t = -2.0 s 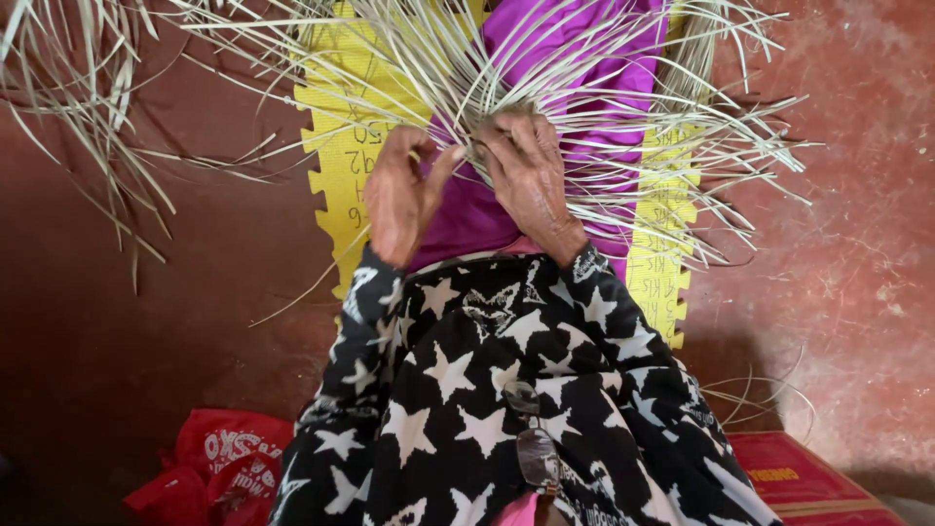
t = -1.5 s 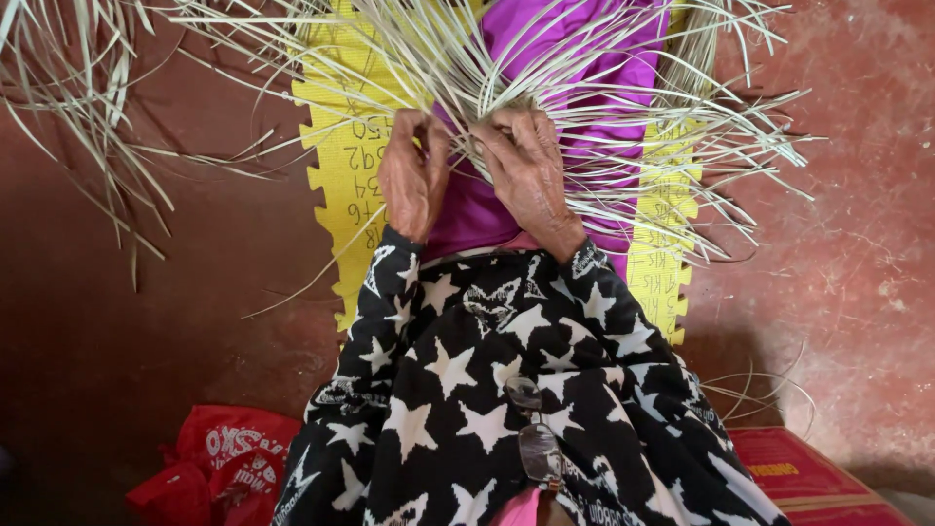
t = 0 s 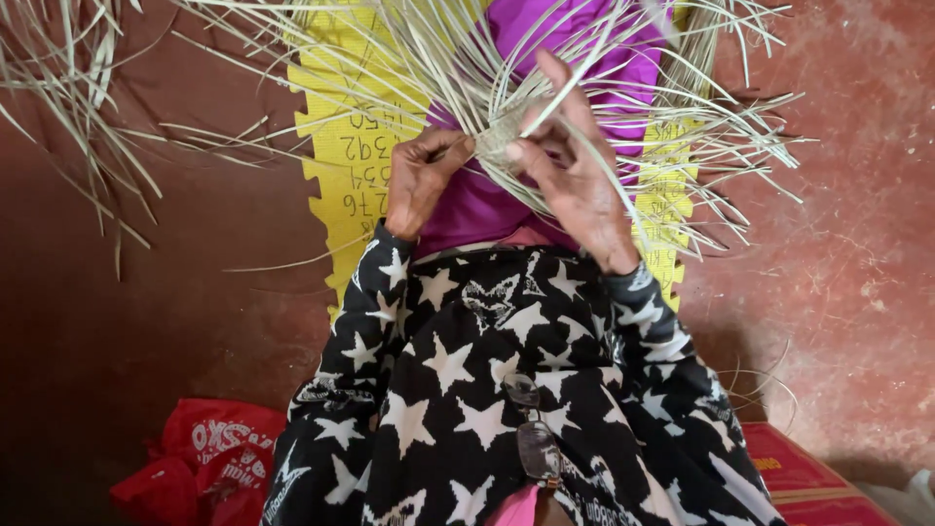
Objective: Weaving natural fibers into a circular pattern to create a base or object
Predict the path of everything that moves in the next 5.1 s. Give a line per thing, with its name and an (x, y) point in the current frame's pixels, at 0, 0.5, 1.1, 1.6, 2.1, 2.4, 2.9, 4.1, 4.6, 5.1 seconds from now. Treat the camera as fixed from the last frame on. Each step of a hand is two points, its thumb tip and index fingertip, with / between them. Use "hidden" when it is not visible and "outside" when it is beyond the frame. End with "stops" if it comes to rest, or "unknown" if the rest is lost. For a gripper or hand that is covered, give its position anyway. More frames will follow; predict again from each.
right hand: (507, 147)/(528, 76) (494, 130)/(482, 125) (489, 137)/(483, 139) (492, 164)/(482, 140) (472, 144)/(467, 140) (478, 146)/(473, 141) (471, 150)/(465, 146) (507, 157)/(483, 143) (488, 168)/(479, 148) (499, 161)/(490, 155)

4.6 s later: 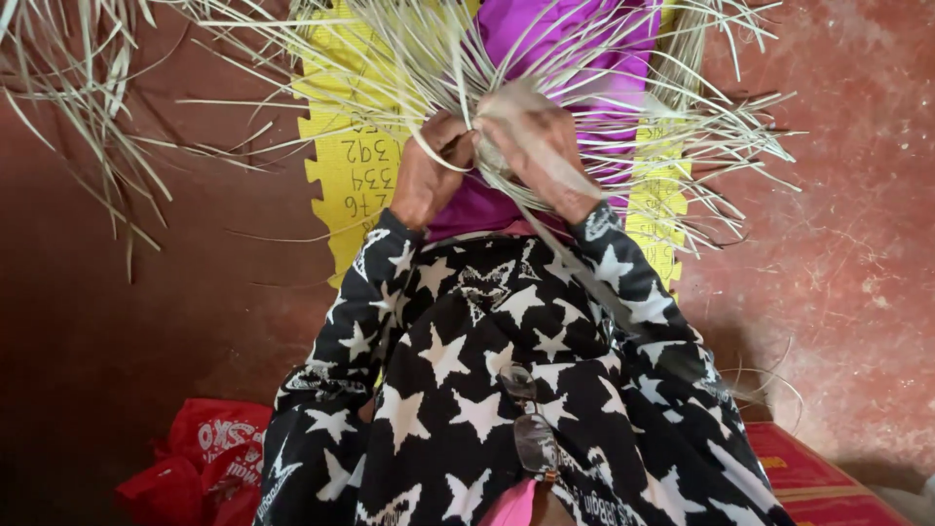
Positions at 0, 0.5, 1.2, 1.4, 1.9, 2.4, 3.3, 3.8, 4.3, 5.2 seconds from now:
left hand: (474, 135)/(480, 133) (477, 132)/(477, 142) (467, 128)/(470, 132) (468, 129)/(465, 122) (480, 124)/(475, 144) (458, 189)/(459, 199) (454, 149)/(466, 157) (462, 148)/(473, 158) (464, 153)/(470, 154) (463, 156)/(474, 162)
right hand: (479, 158)/(470, 139) (491, 153)/(482, 148) (530, 146)/(510, 141) (528, 132)/(515, 137) (472, 130)/(476, 130) (512, 126)/(490, 110) (480, 141)/(488, 133) (472, 142)/(464, 137) (473, 149)/(463, 144) (472, 146)/(474, 147)

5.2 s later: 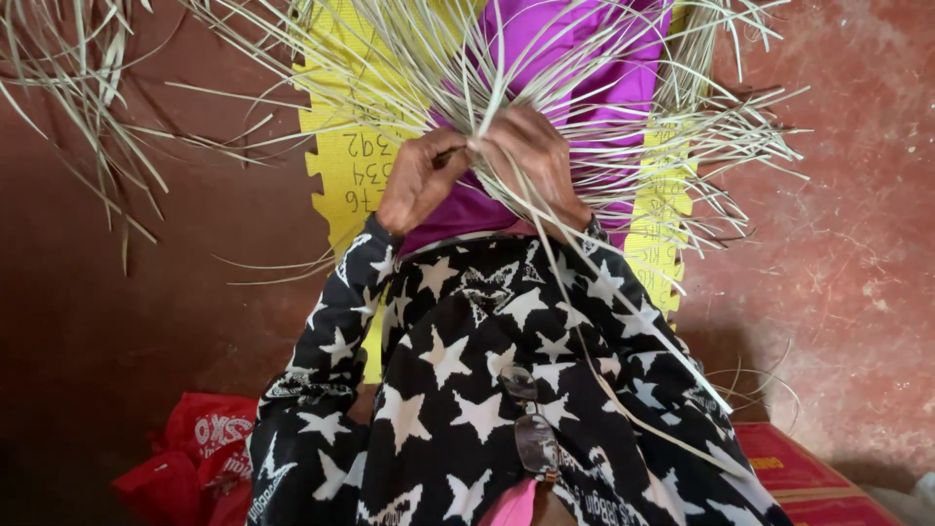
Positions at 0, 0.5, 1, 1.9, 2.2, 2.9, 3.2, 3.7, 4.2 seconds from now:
round woven fiber piece with radiating strands: (500, 145) (503, 146) (507, 144) (509, 141) (506, 143) (528, 64) (534, 99) (533, 109) (531, 108)
left hand: (470, 153)/(480, 159) (474, 152)/(485, 155) (477, 144)/(482, 158) (480, 144)/(486, 153) (478, 140)/(480, 162) (494, 84)/(488, 109) (503, 121)/(500, 130) (495, 95)/(489, 102) outside/(434, 28)
right hand: (478, 142)/(481, 142) (480, 133)/(486, 122) (481, 155)/(485, 142) (482, 137)/(488, 126) (581, 220)/(507, 143) (585, 140)/(607, 110) (566, 240)/(565, 211) (514, 162)/(507, 130) (511, 177)/(515, 137)

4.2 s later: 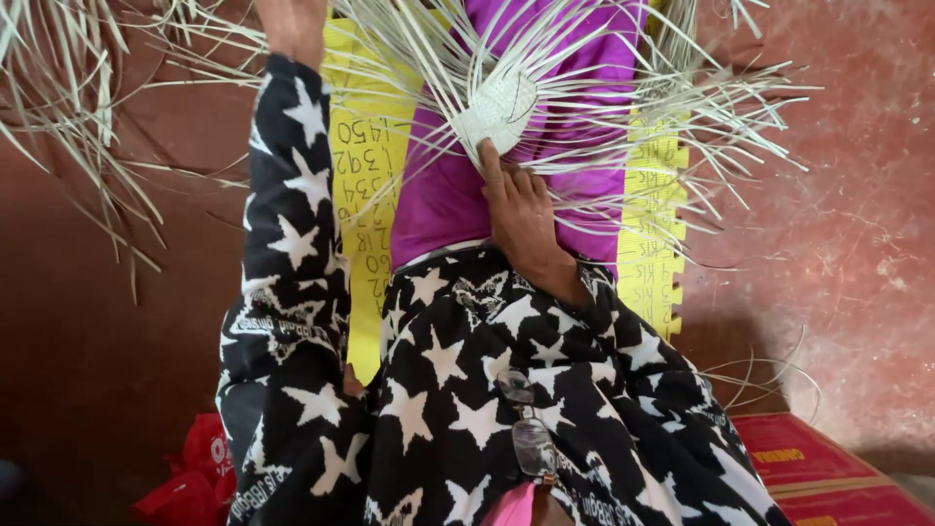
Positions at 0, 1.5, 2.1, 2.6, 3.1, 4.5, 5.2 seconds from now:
round woven fiber piece with radiating strands: (498, 114) (494, 108) (490, 113) (490, 122) (486, 123) (477, 126) (474, 134)
left hand: (385, 15)/(396, 45) (463, 116)/(457, 114) (468, 105)/(431, 68) (466, 177)/(461, 164) (399, 152)/(385, 166) (441, 136)/(442, 138) (441, 139)/(448, 140)
right hand: (487, 182)/(486, 144) (485, 142)/(475, 109) (458, 112)/(465, 118) (489, 121)/(476, 112) (477, 122)/(451, 103) unknown

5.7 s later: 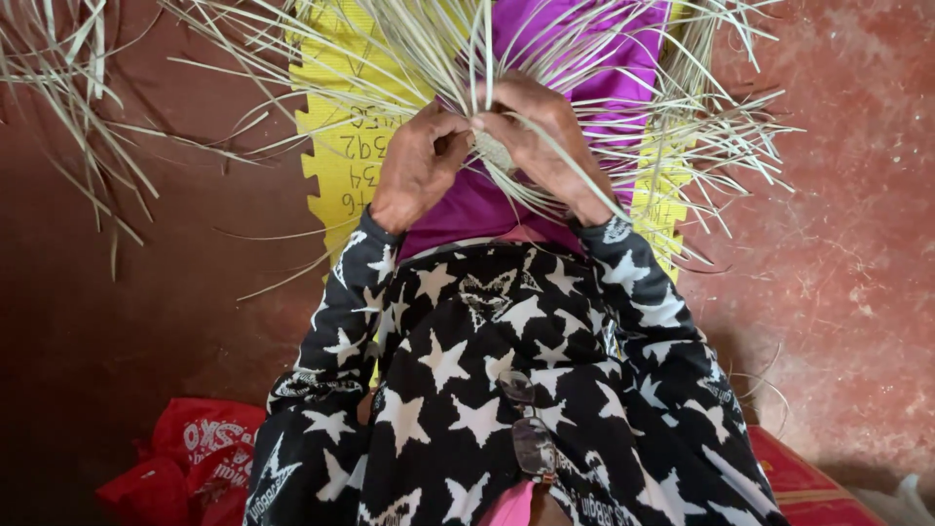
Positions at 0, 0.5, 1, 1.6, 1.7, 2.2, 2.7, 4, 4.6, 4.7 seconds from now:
round woven fiber piece with radiating strands: (503, 137) (501, 141) (501, 143) (511, 152) (510, 149) (513, 142) (518, 146) (522, 143) stops
left hand: (463, 139)/(474, 140) (462, 138)/(469, 145) (477, 141)/(473, 136) (478, 149)/(484, 147) (484, 153)/(483, 151) (488, 129)/(492, 126) (488, 146)/(489, 142) (498, 135)/(494, 136) (506, 133)/(503, 142) (513, 136)/(510, 140)
right hand: (471, 126)/(466, 113) (474, 133)/(472, 121) (472, 130)/(471, 132) (489, 150)/(483, 144) (486, 144)/(480, 133) (496, 149)/(485, 145) (501, 137)/(501, 122) (507, 121)/(509, 116) (493, 177)/(500, 142) (464, 200)/(488, 140)

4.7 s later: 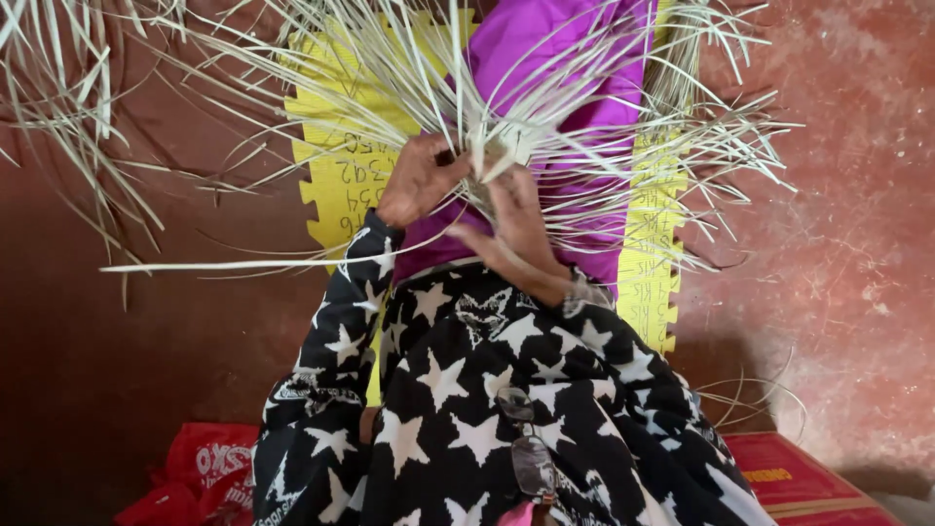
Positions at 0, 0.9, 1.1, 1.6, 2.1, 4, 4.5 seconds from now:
round woven fiber piece with radiating strands: (498, 158) (496, 174) (497, 159) (495, 155) (517, 126) (477, 168) (481, 157)
left hand: (490, 157)/(488, 161) (484, 158)/(473, 145) (461, 123)/(460, 123) (429, 125)/(406, 147) (501, 148)/(507, 137) (440, 190)/(408, 177) (457, 159)/(449, 169)
right hand: (447, 221)/(467, 162) (472, 221)/(504, 168) (476, 226)/(481, 178) (485, 223)/(485, 179) (532, 184)/(516, 140) (473, 166)/(464, 166) (483, 155)/(453, 151)

